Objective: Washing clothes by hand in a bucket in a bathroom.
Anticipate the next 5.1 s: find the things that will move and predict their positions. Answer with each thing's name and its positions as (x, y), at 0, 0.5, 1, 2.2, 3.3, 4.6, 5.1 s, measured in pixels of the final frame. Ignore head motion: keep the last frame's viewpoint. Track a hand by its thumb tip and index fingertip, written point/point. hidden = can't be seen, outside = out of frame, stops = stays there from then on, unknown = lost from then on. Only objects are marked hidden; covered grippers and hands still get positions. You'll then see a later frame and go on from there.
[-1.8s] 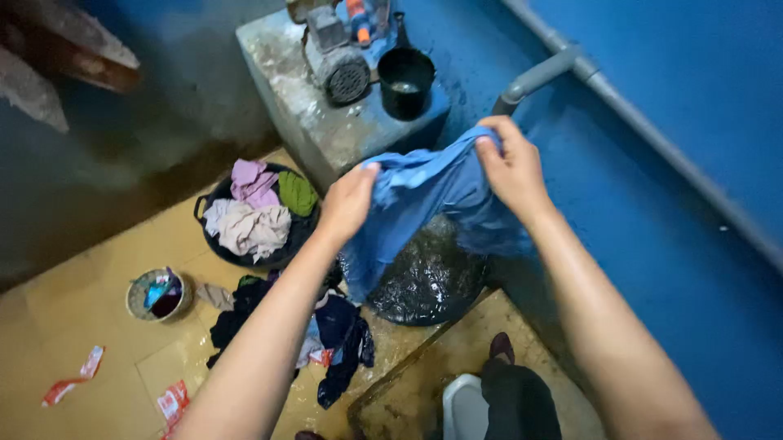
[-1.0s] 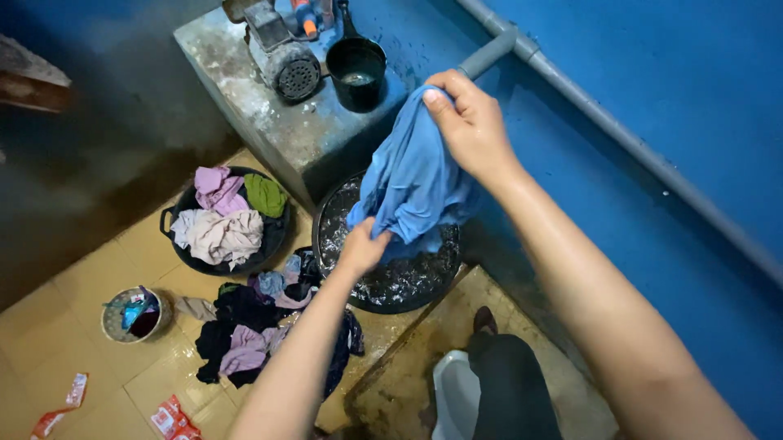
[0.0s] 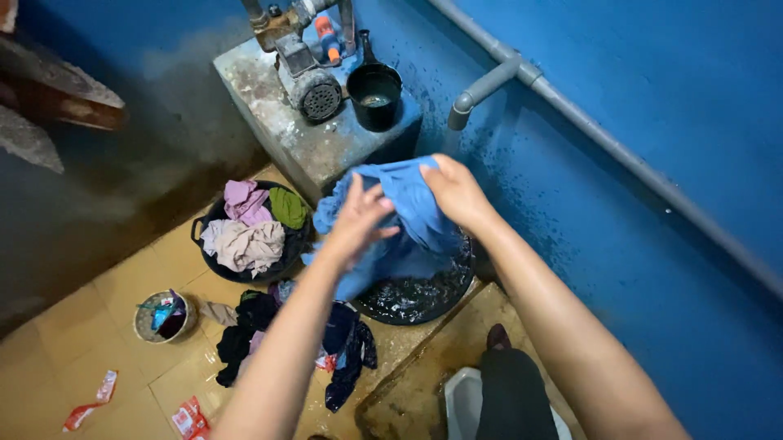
light blue garment: (398, 220) (410, 196) (396, 223) (408, 244) (367, 253) (381, 245) (380, 278)
left hand: (383, 201)/(356, 172) (375, 193)/(380, 191) (381, 163)/(382, 168) (409, 193)/(407, 185) (366, 201)/(350, 206) (330, 245)/(340, 221) (380, 297)/(363, 273)
right hand: (421, 172)/(414, 176) (409, 174)/(400, 147) (412, 193)/(398, 175) (422, 209)/(418, 183) (395, 233)/(394, 231) (447, 222)/(420, 214) (405, 286)/(393, 261)

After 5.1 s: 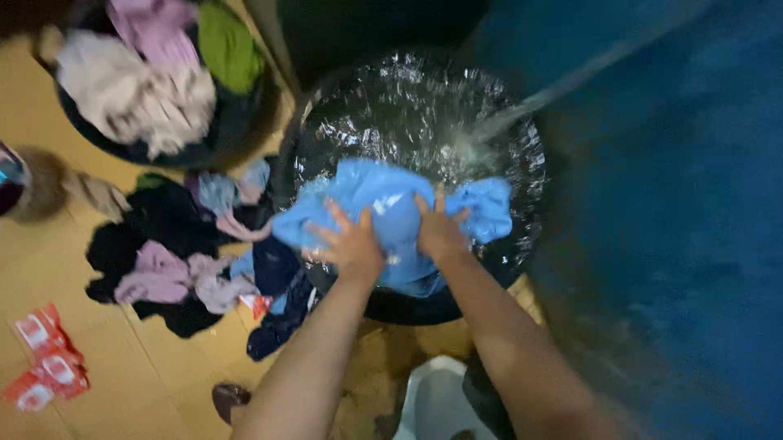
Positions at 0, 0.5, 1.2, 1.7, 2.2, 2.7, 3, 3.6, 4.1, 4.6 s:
light blue garment: (391, 220) (401, 283) (458, 236) (398, 246) (418, 263) (657, 209) (594, 201) (539, 323) (425, 277) (492, 266)
left hand: (389, 256)/(368, 208) (402, 240)/(399, 214) (376, 234)/(394, 165) (366, 235)/(362, 210) (440, 209)/(476, 178) (471, 273)/(427, 175) (502, 225)/(466, 173) outside/(608, 299) (362, 193)/(389, 190) (416, 169)/(467, 167)
right hand: (428, 240)/(416, 193) (428, 242)/(431, 227) (570, 218)/(545, 167) (415, 249)/(420, 207) (413, 261)/(407, 213) unknown

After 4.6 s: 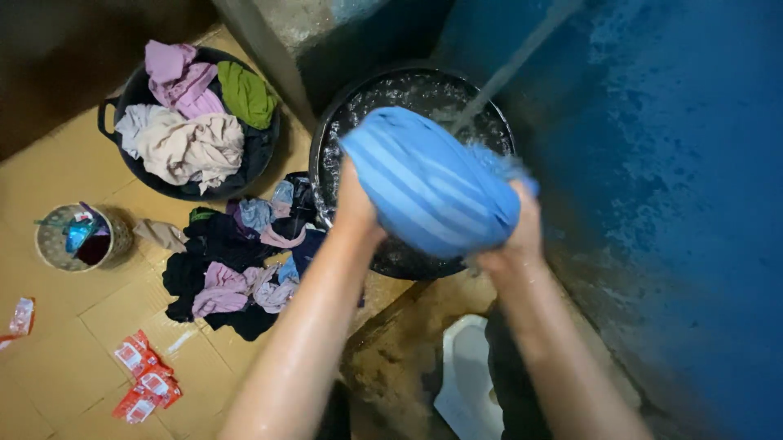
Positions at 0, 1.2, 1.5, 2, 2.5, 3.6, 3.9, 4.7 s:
light blue garment: (428, 183) (308, 184) (243, 87) hidden hidden hidden hidden (225, 88)
small black garment: (242, 321) (242, 321) (242, 321) (242, 321) (242, 321) (279, 276) (270, 248) (469, 51)
dark shorts with grey waistband: (214, 248) (214, 248) (214, 248) (214, 248) (218, 262) (288, 241) (335, 213) (335, 213)
left hand: (366, 128)/(397, 123) (211, 191)/(253, 190) (128, 234)/(143, 227) (233, 309)/(239, 305) (254, 299)/(259, 294) (282, 282)/(286, 287) (281, 261)/(286, 254) (401, 46)/(383, 13)
right hand: (515, 197)/(493, 190) (342, 162)/(313, 165) (250, 75)/(227, 84) (254, 253)/(255, 252) (255, 267)/(254, 257) (326, 251)/(328, 243) (302, 268)/(293, 233) (542, 25)/(495, 34)

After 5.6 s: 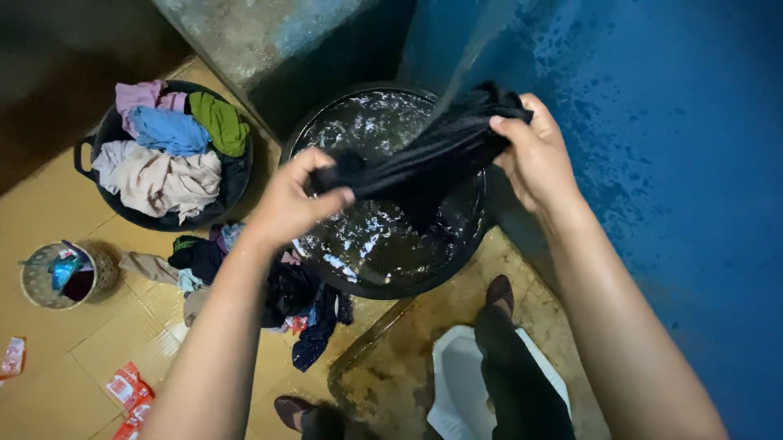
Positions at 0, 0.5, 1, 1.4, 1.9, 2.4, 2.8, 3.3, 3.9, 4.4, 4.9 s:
small black garment: (428, 159) (426, 177) (407, 178) (358, 190) (365, 232) (343, 198) (364, 181) (345, 192) (337, 180) (363, 179) (354, 177)
left hand: (350, 200)/(332, 187) (346, 211)/(345, 196) (266, 192)/(253, 210) (357, 268)/(337, 221) (343, 230)/(342, 236) (347, 213)/(341, 183) (296, 203)/(297, 202) (348, 189)/(326, 184) (349, 184)/(334, 166) (353, 187)/(349, 149) (348, 234)/(356, 205)
right hand: (498, 117)/(498, 106) (539, 96)/(524, 91) (620, 85)/(612, 97) (384, 219)/(378, 187) (401, 261)/(404, 250) (379, 219)/(380, 209) (455, 155)/(446, 158) (397, 208)/(402, 192) (373, 181)/(374, 173) (421, 158)/(434, 152) (387, 215)/(370, 206)

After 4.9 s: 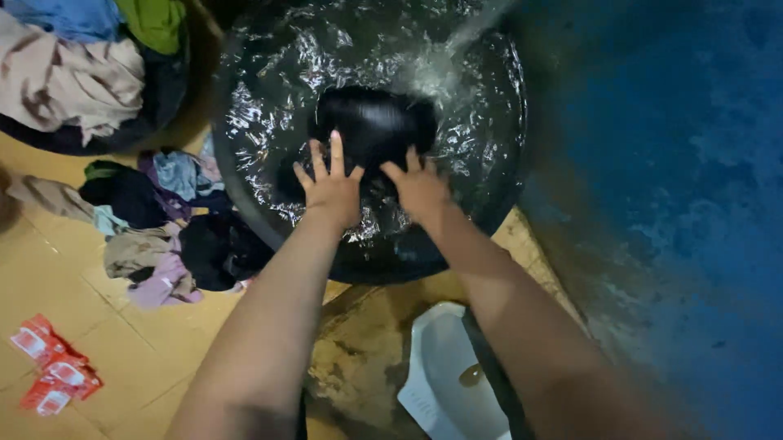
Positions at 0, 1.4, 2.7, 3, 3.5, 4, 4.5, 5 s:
small black garment: (369, 132) (463, 266) (358, 270) (334, 304) (130, 59) (106, 74) stops
dark shorts with grey waistband: (218, 251) (218, 251) (218, 251) (218, 251) (218, 251) (218, 251) (222, 240) (219, 207)
left hand: (351, 205)/(363, 163) (517, 382)/(525, 299) (403, 167)/(426, 174) (378, 232)/(392, 215) (70, 262)/(136, 248) (169, 296)/(189, 298) (232, 283)/(242, 283) (257, 259)/(204, 244)
right hand: (407, 182)/(382, 166) (467, 206)/(427, 209) (328, 392)/(299, 352) (314, 410)/(283, 375) (88, 28)/(69, 43) (235, 179)/(231, 191) (272, 257)/(249, 244) (291, 180)/(293, 176)

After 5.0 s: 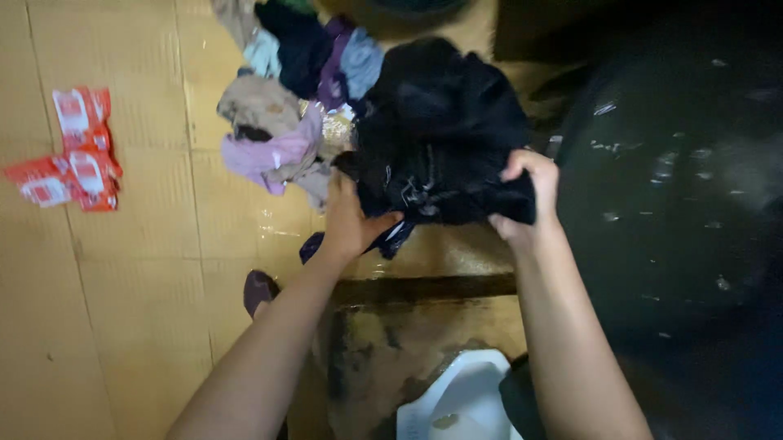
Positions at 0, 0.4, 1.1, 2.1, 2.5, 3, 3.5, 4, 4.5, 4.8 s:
dark shorts with grey waistband: (434, 141) outside hidden (695, 233) (564, 234) (776, 301) hidden outside outside outside
left hand: (393, 215)/(351, 155) (572, 234)/(581, 156) unknown
right hand: (512, 170)/(512, 165) outside outside (710, 255)/(702, 197) (590, 211)/(598, 202) outside unknown

